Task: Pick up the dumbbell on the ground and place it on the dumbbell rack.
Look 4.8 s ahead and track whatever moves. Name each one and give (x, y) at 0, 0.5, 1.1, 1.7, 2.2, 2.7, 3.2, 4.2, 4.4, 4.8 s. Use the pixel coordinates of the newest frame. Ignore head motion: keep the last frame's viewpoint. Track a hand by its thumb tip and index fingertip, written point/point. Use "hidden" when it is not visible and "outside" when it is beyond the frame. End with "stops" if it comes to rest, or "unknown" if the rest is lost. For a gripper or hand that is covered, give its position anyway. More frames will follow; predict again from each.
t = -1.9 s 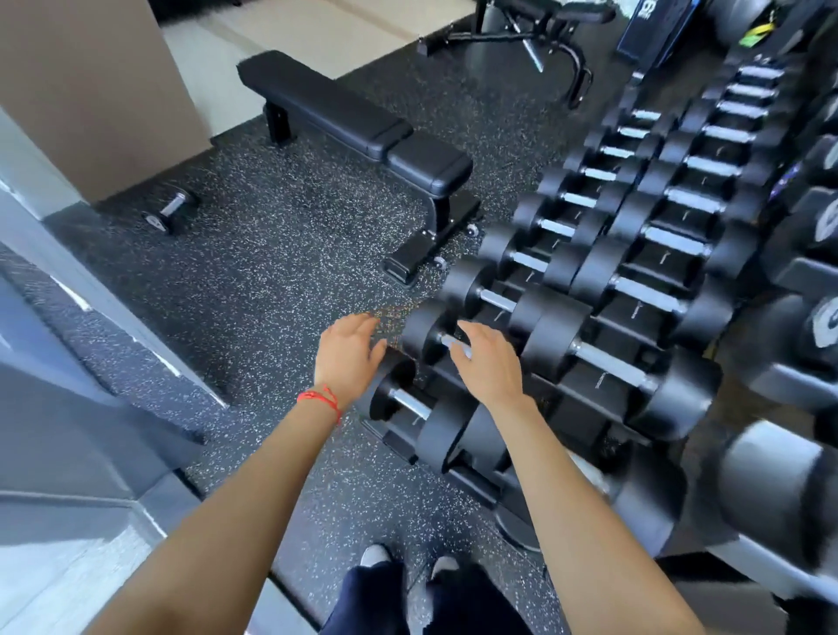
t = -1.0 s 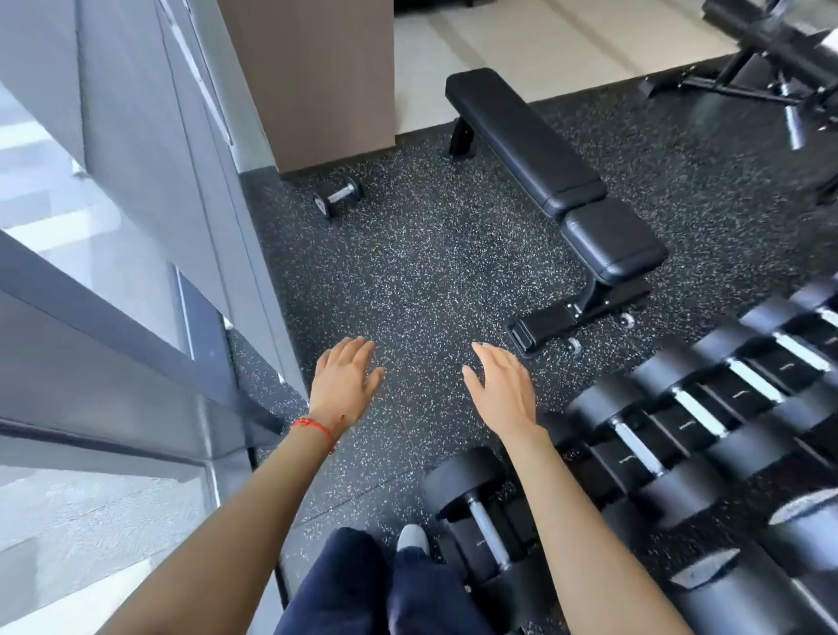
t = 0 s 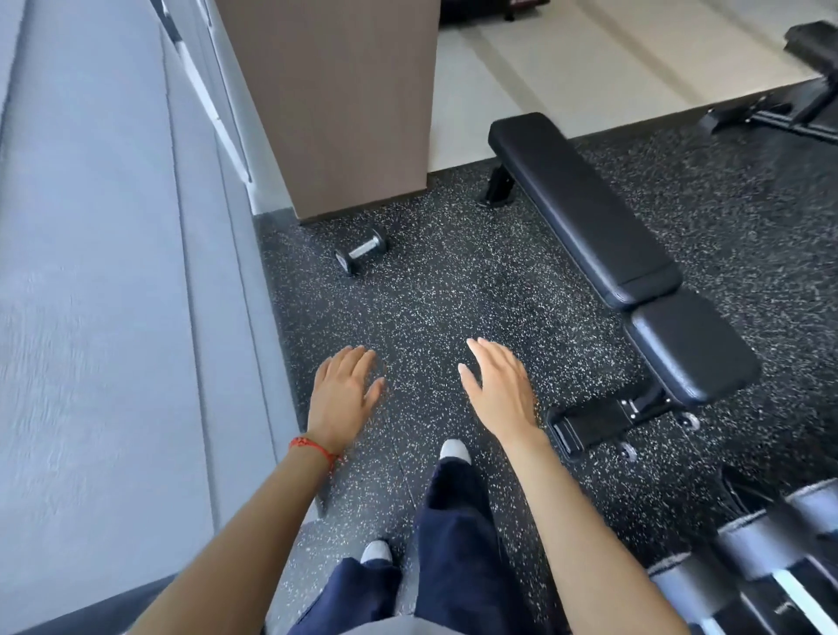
small black dumbbell with chrome handle: (363, 250) (363, 250) (363, 250) (363, 250) (363, 250) (363, 250) (363, 250) (362, 251) (361, 247) (358, 233)
left hand: (379, 380)/(367, 357) (404, 244)/(384, 241) (356, 156)/(341, 150) (353, 132)/(338, 133) (351, 168)/(340, 171) (353, 221)/(352, 225) (361, 250)/(364, 254) (358, 253)/(361, 254) (357, 249)/(359, 250) (353, 235)/(355, 235)
right hand: (462, 364)/(470, 337) (470, 231)/(470, 215) (408, 134)/(409, 126) (386, 115)/(383, 111) (374, 157)/(372, 155) (372, 217)/(372, 216) (369, 246)/(367, 250) (364, 248)/(363, 249) (364, 244)/(362, 246) (361, 231)/(359, 232)

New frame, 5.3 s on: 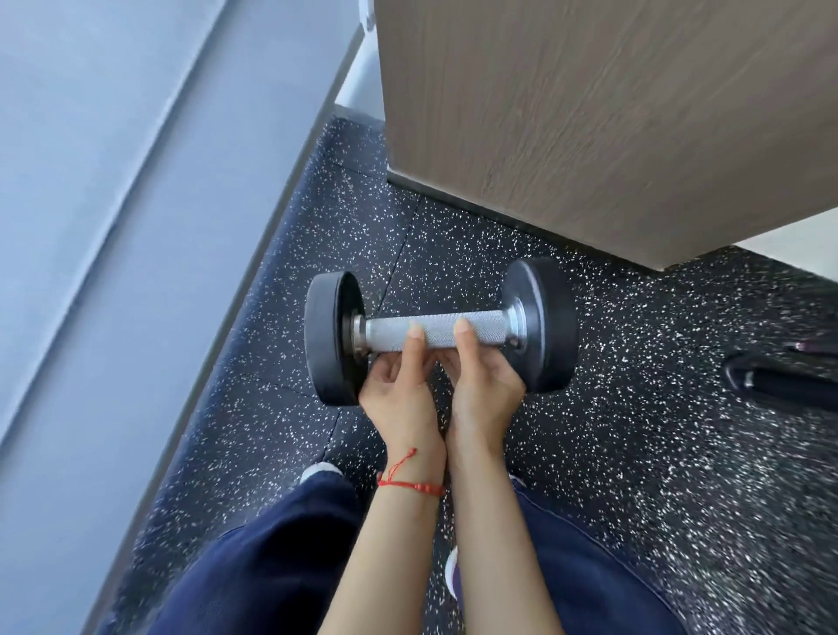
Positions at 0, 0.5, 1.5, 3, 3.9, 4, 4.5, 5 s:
left hand: (414, 330)/(420, 338) (155, 379)/(189, 429) unknown
right hand: (453, 322)/(447, 327) (348, 307)/(319, 373) unknown

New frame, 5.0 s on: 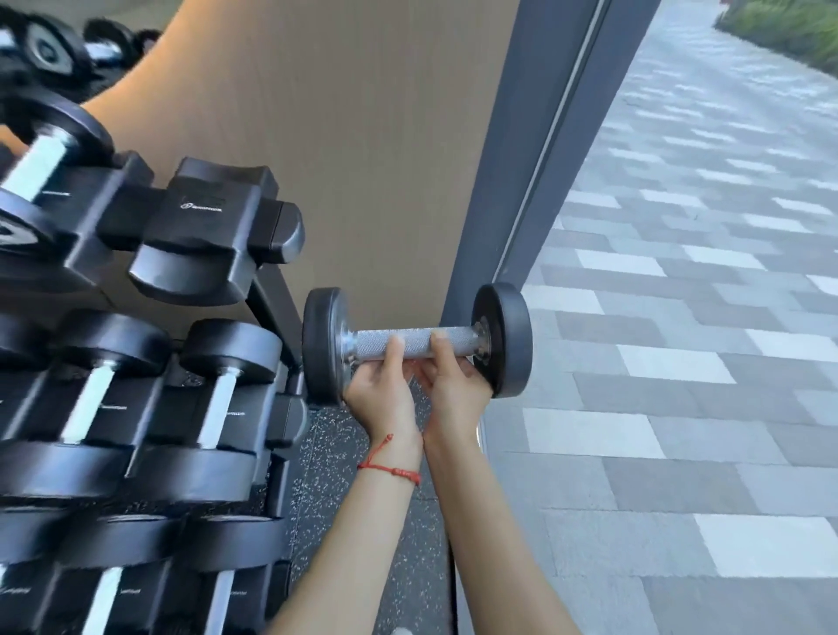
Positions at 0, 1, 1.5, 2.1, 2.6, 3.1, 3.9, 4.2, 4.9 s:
small black dumbbell with chrome handle: (415, 343) (348, 147) (285, 126) (215, 146) (192, 169) (189, 182) (198, 182) (199, 180) (206, 170)
left hand: (399, 335)/(406, 343) (333, 153)/(344, 154) (270, 137)/(277, 134) (201, 156)/(215, 154) (176, 179)/(199, 177) (177, 195)/(194, 192) (187, 195)/(207, 189) (193, 196)/(210, 190) (214, 187)/(218, 179)
right hand: (428, 337)/(426, 342) (354, 147)/(354, 155) (286, 123)/(289, 131) (212, 141)/(222, 149) (187, 165)/(197, 172) (180, 177)/(196, 187) (193, 178)/(203, 184) (201, 174)/(212, 178) (224, 169)/(216, 168)

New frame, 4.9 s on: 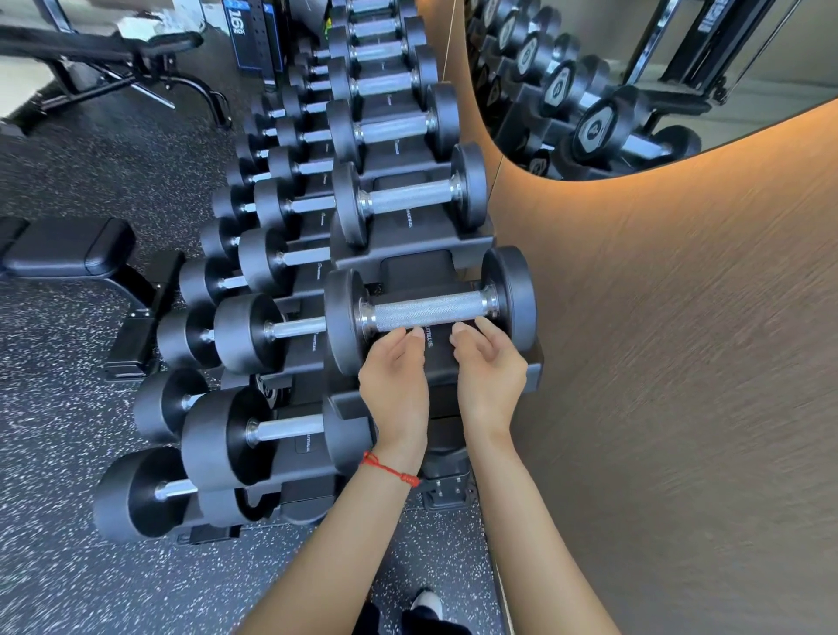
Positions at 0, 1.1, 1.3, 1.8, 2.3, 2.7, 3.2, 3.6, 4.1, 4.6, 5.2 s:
left hand: (417, 329)/(421, 329) (354, 343)/(316, 325) (364, 348)/(319, 330) (355, 350)/(313, 332) (355, 346)/(314, 323) (343, 301)/(306, 277) (331, 238)/(302, 221) (327, 206)/(299, 189) (356, 204)/(334, 184) (360, 206)/(336, 191) (351, 207)/(325, 196)
right hand: (457, 326)/(471, 314) (502, 332)/(529, 308) (505, 330)/(529, 309) (498, 333)/(528, 311) (494, 330)/(525, 306) (497, 293)/(526, 271) (512, 232)/(538, 207) (499, 206)/(520, 182) (474, 203)/(492, 178) (468, 201)/(484, 175) (461, 203)/(477, 177)

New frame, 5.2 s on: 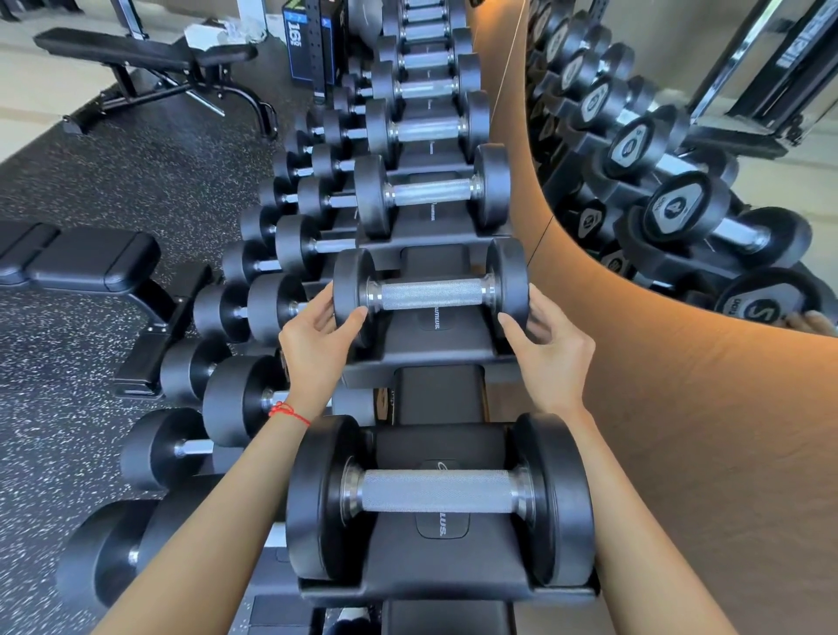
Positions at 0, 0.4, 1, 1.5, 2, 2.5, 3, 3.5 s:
left hand: (364, 309)/(335, 285) (355, 281)/(329, 255) (355, 202)/(335, 181) (374, 197)/(353, 181) (379, 201)/(359, 173) (378, 204)/(352, 177) (375, 209)/(348, 182) (374, 209)/(346, 181)
right hand: (504, 318)/(528, 284) (514, 292)/(534, 263) (517, 218)/(535, 192) (495, 210)/(516, 186) (487, 209)/(511, 179) stops

